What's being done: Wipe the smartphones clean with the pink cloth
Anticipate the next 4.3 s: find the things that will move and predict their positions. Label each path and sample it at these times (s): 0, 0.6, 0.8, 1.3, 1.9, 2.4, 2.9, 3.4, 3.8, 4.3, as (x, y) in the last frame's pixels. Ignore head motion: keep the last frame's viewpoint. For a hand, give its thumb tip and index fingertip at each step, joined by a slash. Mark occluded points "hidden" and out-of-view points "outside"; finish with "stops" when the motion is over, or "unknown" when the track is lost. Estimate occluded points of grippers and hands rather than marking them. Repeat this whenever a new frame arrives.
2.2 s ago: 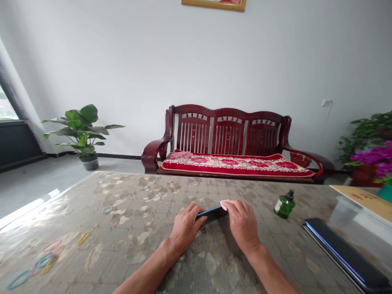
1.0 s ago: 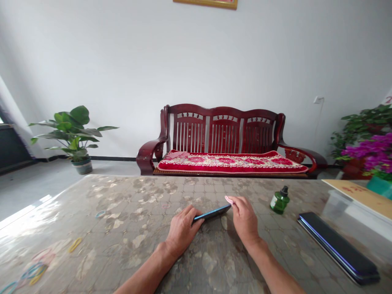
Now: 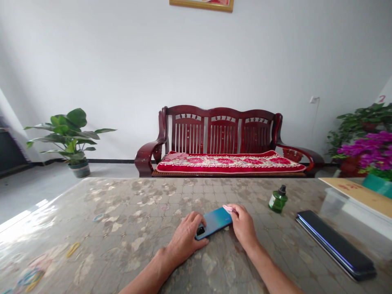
blue gradient smartphone: (213, 222) (212, 222) (211, 221) (218, 232) stops
small pink cloth: (228, 209) (225, 208) (221, 203) (216, 203) (210, 208) (216, 209) (220, 217) (221, 221) (219, 215) (217, 211)
left hand: (202, 239)/(204, 229) (207, 244)/(210, 220) (210, 248)/(209, 219) (222, 277)/(220, 233) (222, 262)/(223, 240) (224, 259)/(223, 240) (220, 267)/(226, 240) (214, 269)/(227, 242) (217, 268)/(227, 242) (221, 269)/(227, 242)
right hand: (232, 210)/(227, 207) (226, 207)/(224, 205) (222, 202)/(219, 200) (220, 203)/(215, 203) (213, 208)/(208, 210) (220, 212)/(215, 214) (225, 217)/(218, 219) (227, 221)/(221, 225) (223, 216)/(219, 221) (221, 213)/(218, 218)

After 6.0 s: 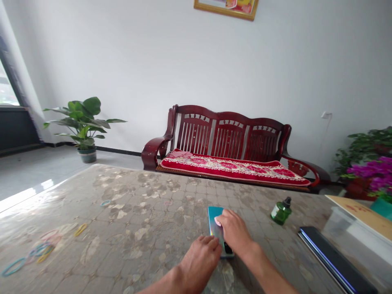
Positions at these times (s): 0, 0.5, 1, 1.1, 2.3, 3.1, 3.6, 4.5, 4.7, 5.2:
blue gradient smartphone: (219, 232) (219, 231) (219, 229) (220, 229) (211, 227) (216, 239) (218, 241) (217, 234) (213, 226) (210, 217)
small pink cloth: (218, 220) (222, 237) (216, 240) (217, 241) (220, 223) (224, 223) (218, 213) (224, 212) (224, 208) (221, 202)
left hand: (216, 258)/(219, 257) (216, 257)/(216, 257) (206, 224)/(214, 224) (205, 222)/(216, 221) (202, 241)/(200, 227) (220, 273)/(212, 238) (219, 270)/(212, 247) (220, 258)/(212, 243) (208, 243)/(208, 240) (198, 230)/(203, 227)
right hand: (223, 222)/(218, 227) (227, 235)/(222, 245) (221, 243)/(215, 247) (221, 245)/(215, 249) (224, 225)/(220, 231) (230, 225)/(223, 228) (222, 216)/(216, 219) (229, 212)/(221, 213) (229, 210)/(221, 207) (226, 206)/(218, 202)

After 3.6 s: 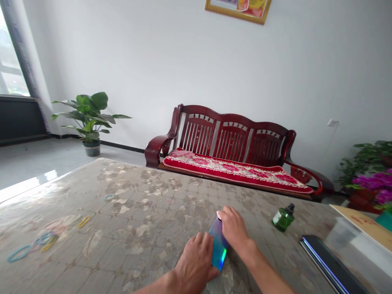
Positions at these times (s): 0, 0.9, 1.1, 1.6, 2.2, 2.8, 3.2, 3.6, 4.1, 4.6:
blue gradient smartphone: (218, 243) (218, 236) (214, 227) (212, 218) (209, 223) (208, 221) (210, 223) (213, 232) (217, 236) (217, 236)
small pink cloth: (219, 215) (226, 214) (226, 211) (223, 204) (218, 212) (216, 220) (218, 222) (220, 232) (218, 224) (216, 225)
left hand: (218, 273)/(212, 249) (220, 260)/(212, 245) (208, 244)/(208, 241) (199, 231)/(204, 228) (198, 240)/(203, 219) (203, 246)/(207, 225) (206, 244)/(207, 221) (212, 257)/(210, 231) (212, 265)/(215, 241) (212, 264)/(215, 243)
right hand: (223, 218)/(217, 221) (230, 215)/(222, 215) (231, 212)/(223, 209) (228, 208)/(220, 204) (219, 213)/(215, 209) (219, 220)/(214, 218) (219, 222)/(215, 220) (222, 232)/(217, 228) (223, 226)/(214, 226) (222, 225)/(215, 228)

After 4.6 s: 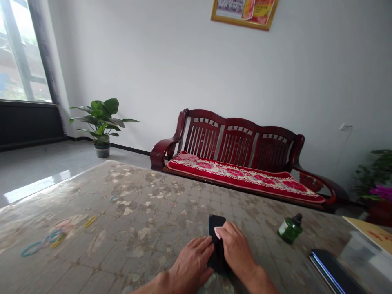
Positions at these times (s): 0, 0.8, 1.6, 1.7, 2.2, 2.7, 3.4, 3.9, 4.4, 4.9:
small pink cloth: (218, 232) (211, 216) (214, 220) (213, 229) (220, 222) (221, 219) (212, 223) (213, 221) (219, 220) (216, 242)
left hand: (212, 274)/(216, 251) (214, 273)/(216, 250) (213, 272)/(216, 249) (213, 271)/(216, 248) (213, 271)/(217, 248) (212, 268)/(216, 248) (211, 269)/(216, 249) (210, 270)/(215, 254) (210, 269)/(215, 255) (204, 248)/(210, 249)
right hand: (223, 232)/(216, 235) (216, 219)/(209, 221) (218, 223)/(213, 227) (219, 230)/(213, 235) (225, 225)/(218, 228) (225, 221)/(218, 224) (217, 225)/(212, 230) (218, 224)/(212, 229) (223, 223)/(216, 227) (221, 245)/(214, 249)

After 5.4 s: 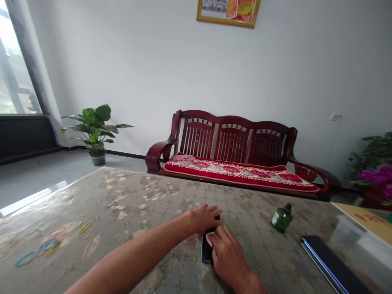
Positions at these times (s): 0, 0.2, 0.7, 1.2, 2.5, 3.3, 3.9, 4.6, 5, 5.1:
blue gradient smartphone: (209, 238) (210, 239) (206, 229) (205, 237) (210, 241) stops
small pink cloth: (209, 238) (210, 237) (219, 228) (211, 228) (207, 217) (212, 215) (216, 216) (212, 221) (208, 214) (208, 212)
left hand: (208, 233)/(222, 227) (201, 235)/(216, 222) (199, 242)/(197, 225) (206, 263)/(203, 234) (204, 267)/(205, 263) stops
right hand: (216, 243)/(208, 245) (218, 241)/(209, 243) (225, 229)/(217, 231) (215, 229)/(208, 231) (212, 217)/(206, 222) (218, 215)/(212, 221) (220, 218)/(214, 222) (218, 223)/(212, 229) (213, 215)/(208, 221) (212, 213)/(208, 219)

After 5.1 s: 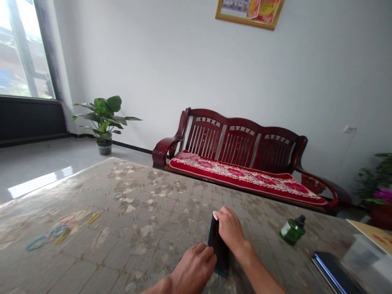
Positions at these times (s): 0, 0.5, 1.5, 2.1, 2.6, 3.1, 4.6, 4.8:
blue gradient smartphone: (219, 244) (218, 244) (218, 237) (216, 235) (201, 230) (204, 228) (207, 227) (211, 226)
small pink cloth: (216, 215) (221, 227) (222, 212) (220, 206) (210, 212) (220, 212) (224, 212) (227, 214)
left hand: (210, 274)/(212, 269) (212, 274)/(210, 274) (225, 278)/(224, 249) (206, 261)/(223, 248) (192, 230)/(197, 225) (192, 230)/(196, 227) (194, 222)/(192, 228) (195, 223)/(194, 224)
right hand: (221, 215)/(216, 221) (227, 229)/(219, 232) (224, 213)/(219, 212) (221, 207)/(218, 208) (215, 214)/(207, 211) (222, 216)/(215, 213) (229, 216)/(221, 211) (233, 219)/(224, 214)

